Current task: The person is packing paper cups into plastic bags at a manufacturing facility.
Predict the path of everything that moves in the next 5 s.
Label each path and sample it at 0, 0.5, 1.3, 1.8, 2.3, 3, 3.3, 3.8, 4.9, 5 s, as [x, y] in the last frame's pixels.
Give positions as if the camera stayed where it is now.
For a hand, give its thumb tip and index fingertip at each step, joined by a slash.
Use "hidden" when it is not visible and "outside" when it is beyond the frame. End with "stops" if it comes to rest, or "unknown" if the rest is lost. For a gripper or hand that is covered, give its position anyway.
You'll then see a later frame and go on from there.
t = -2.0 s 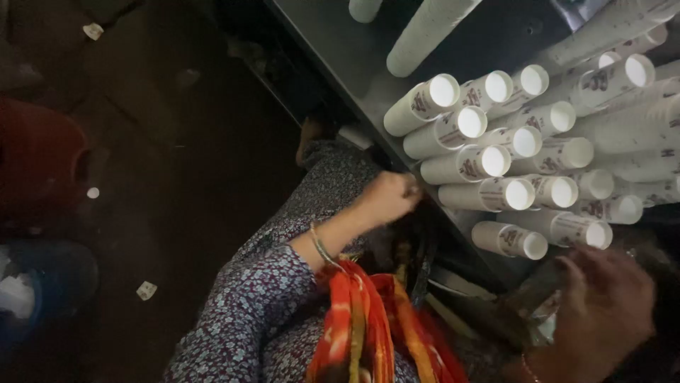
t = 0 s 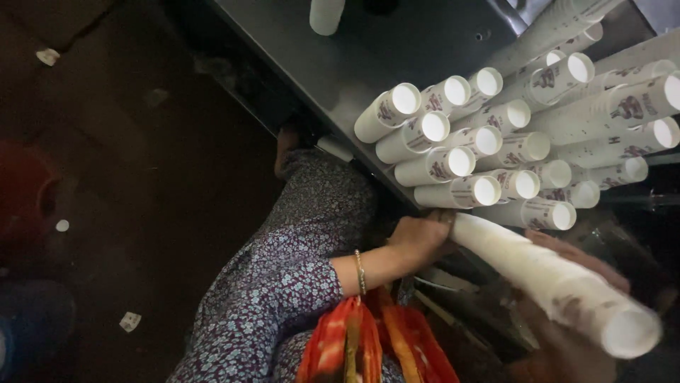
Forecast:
stack of paper cups: [552, 282] [558, 242] [627, 274] [484, 227] [492, 223] [501, 218] [495, 213] stops
stack of paper cups: hidden hidden [509, 224] [543, 221] stops
short stack of paper cups: hidden hidden hidden hidden hidden hidden [547, 278] [358, 125] [370, 64] [370, 64]
clear plastic bag: hidden hidden hidden hidden hidden hidden hidden hidden [414, 249] [438, 232]
left hand: [453, 245]/[449, 210] [448, 225]/[437, 222] [500, 233]/[478, 240] [419, 221]/[406, 217] [456, 222]/[442, 220] [468, 222]/[454, 224] [452, 241]/[432, 232] [362, 160]/[349, 126] [405, 215]/[410, 217] [416, 257]/[414, 245]

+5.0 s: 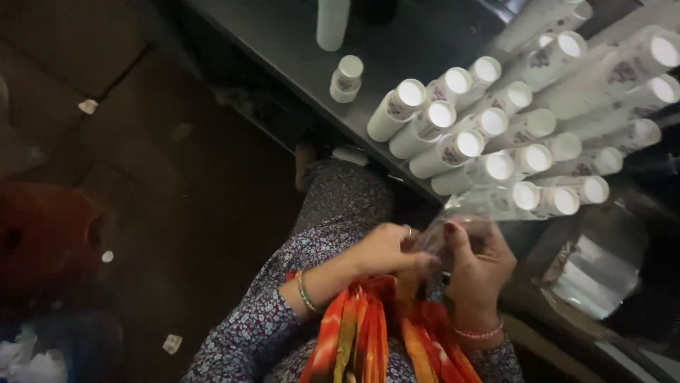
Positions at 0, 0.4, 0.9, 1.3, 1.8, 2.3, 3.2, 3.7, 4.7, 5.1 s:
stack of paper cups: [497, 199] [497, 199] [497, 199] [497, 199] [497, 199] [497, 199] [497, 199] [466, 242] [429, 310] outside
clear plastic bag: [446, 232] [441, 275] [440, 322] [485, 303] [460, 306] [481, 264] [518, 233] [466, 238] [434, 305] outside
left hand: [428, 260]/[426, 248] [415, 230]/[418, 229] [445, 277]/[438, 270] [432, 255]/[449, 248] [441, 270]/[437, 275] [463, 246]/[466, 246] [462, 240]/[473, 234] [440, 221]/[444, 216] [456, 312]/[457, 289] [459, 264]/[463, 258]
right hand: [452, 227]/[454, 226] [499, 304]/[489, 296] [442, 291]/[440, 281] [466, 290]/[453, 288] [469, 271]/[463, 280] [494, 246]/[492, 248] [549, 212]/[553, 213] [486, 229]/[491, 225] [491, 276]/[501, 268] [533, 382]/[541, 373]

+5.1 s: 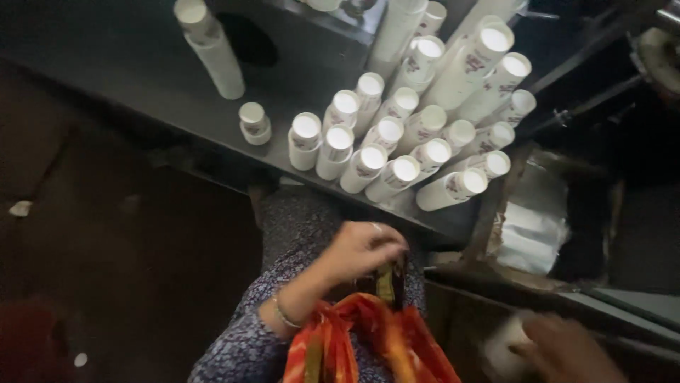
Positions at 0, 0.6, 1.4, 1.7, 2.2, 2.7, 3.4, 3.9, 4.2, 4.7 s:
stack of paper cups: [452, 189] [452, 189] [452, 189] [452, 189] [452, 189] [452, 189] [452, 189] [452, 189] [424, 203] [385, 290]
clear plastic bag: hidden hidden [504, 253] [482, 256] [422, 296] [415, 300] [422, 300] [459, 274] [455, 200] [386, 284]
left hand: [402, 255]/[406, 247] [373, 240]/[376, 242] [433, 265]/[439, 264] [428, 274]/[435, 270] [392, 243]/[384, 248] [390, 267]/[390, 262] [398, 261]/[398, 267] [406, 254]/[411, 249] [394, 204]/[400, 200] [404, 224]/[410, 217]
right hand: [508, 340]/[513, 328] [515, 210]/[521, 206] [541, 233]/[560, 243] [543, 239]/[556, 247] [475, 208]/[486, 198] [448, 212]/[461, 201] [413, 272]/[416, 272] [446, 224]/[444, 225] [443, 191]/[446, 183] [417, 241]/[419, 236]

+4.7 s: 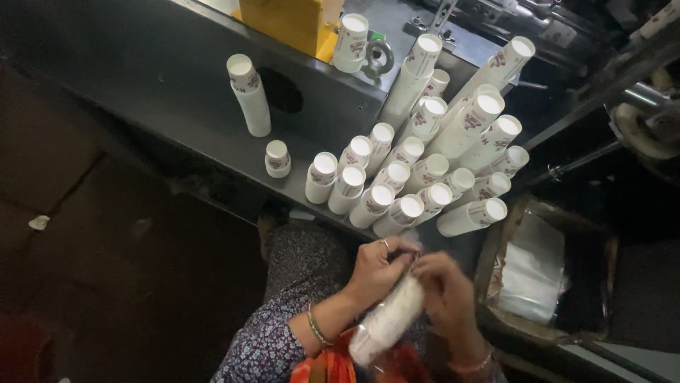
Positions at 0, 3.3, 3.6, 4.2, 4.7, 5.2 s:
stack of paper cups: hidden [629, 195] [396, 250] [428, 224] [424, 208] [422, 206]
left hand: [408, 256]/[414, 250] [380, 188]/[394, 178] [360, 210]/[367, 206] [399, 246]/[389, 231] [365, 233]/[368, 229] [383, 227]/[382, 235]
right hand: [420, 273]/[423, 269] [548, 254]/[594, 201] [442, 287]/[446, 261] [433, 241]/[435, 203] [406, 224]/[416, 196] [400, 224]/[409, 200]

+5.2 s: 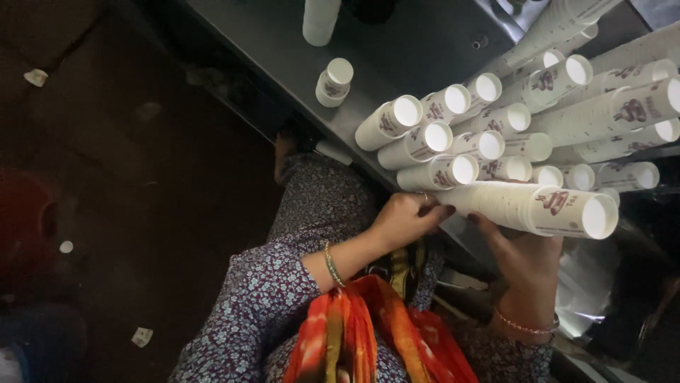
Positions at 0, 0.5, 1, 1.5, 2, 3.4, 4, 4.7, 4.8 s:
stack of paper cups: [526, 209] [597, 235] [487, 225] [497, 225] [495, 219] [549, 223] stops
stack of paper cups: hidden hidden hidden hidden hidden [652, 301] [484, 227] [497, 229] [477, 225]
left hand: [449, 210]/[440, 216] [458, 211]/[447, 216] [429, 211]/[429, 210] [468, 233]/[451, 235] [474, 229]/[463, 231] [463, 238]/[461, 238] [440, 231]/[437, 230] [473, 241]/[458, 248] [472, 241]/[456, 250]
right hand: [475, 215]/[499, 191] [582, 240]/[569, 205] [458, 236]/[470, 214] [497, 250]/[521, 207] [527, 231]/[555, 208] [559, 272]/[606, 248] [459, 241]/[465, 223] [498, 241]/[521, 214] [502, 246]/[531, 216]

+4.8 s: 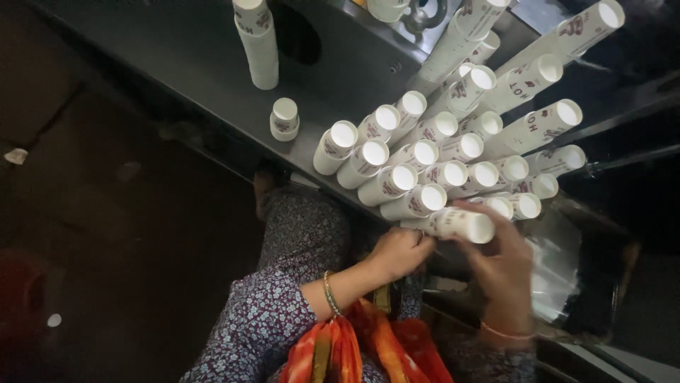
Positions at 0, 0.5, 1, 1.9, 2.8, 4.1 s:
stack of paper cups: [430, 223] [443, 222] [443, 222] [443, 222] [443, 222] [405, 263]
clear plastic bag: hidden hidden hidden [481, 277] [440, 317] [406, 264]
left hand: [432, 239]/[422, 251] [402, 264]/[393, 262] [394, 262]/[388, 268] [425, 258]/[428, 255] [414, 264]/[424, 266] [388, 237]/[388, 231]
right hand: [446, 238]/[464, 206] [571, 114]/[598, 88] [520, 257]/[527, 254] [535, 279]/[548, 288] [458, 284]/[439, 288] [428, 246]/[432, 233]

